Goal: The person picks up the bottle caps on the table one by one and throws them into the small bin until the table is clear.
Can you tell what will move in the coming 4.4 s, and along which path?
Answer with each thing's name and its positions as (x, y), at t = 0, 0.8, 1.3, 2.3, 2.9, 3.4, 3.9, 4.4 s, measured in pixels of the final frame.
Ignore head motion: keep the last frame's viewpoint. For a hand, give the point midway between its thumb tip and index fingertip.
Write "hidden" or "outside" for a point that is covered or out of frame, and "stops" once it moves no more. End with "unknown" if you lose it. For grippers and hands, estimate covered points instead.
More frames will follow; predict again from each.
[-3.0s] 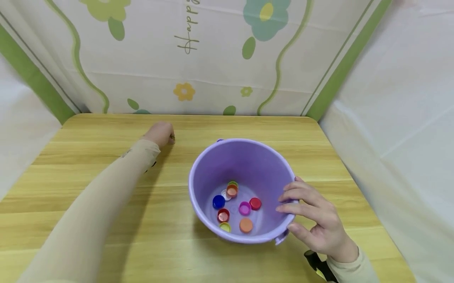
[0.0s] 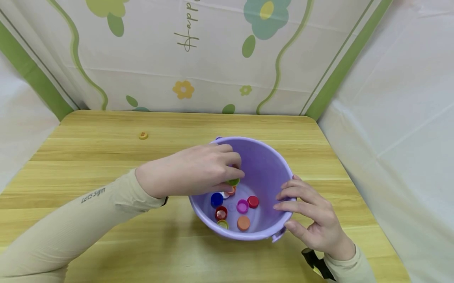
light green bottle cap: (233, 182) (233, 228) stops
small yellow-orange bottle cap: (143, 135) (143, 135) (143, 135) (143, 135) (146, 133) (146, 133) (189, 120) (223, 154)
left hand: (236, 189) (220, 172) (187, 143) (146, 133) (146, 137) (149, 136) (188, 125) (225, 160)

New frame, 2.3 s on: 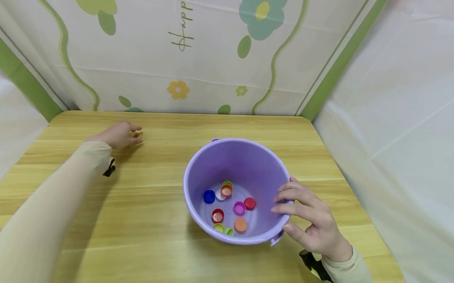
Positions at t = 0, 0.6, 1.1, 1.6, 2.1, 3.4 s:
small yellow-orange bottle cap: (135, 134) (139, 136) (139, 136) (186, 126) (221, 160) hidden
left hand: (140, 134) (139, 139) (143, 138) (183, 127) (222, 163) unknown

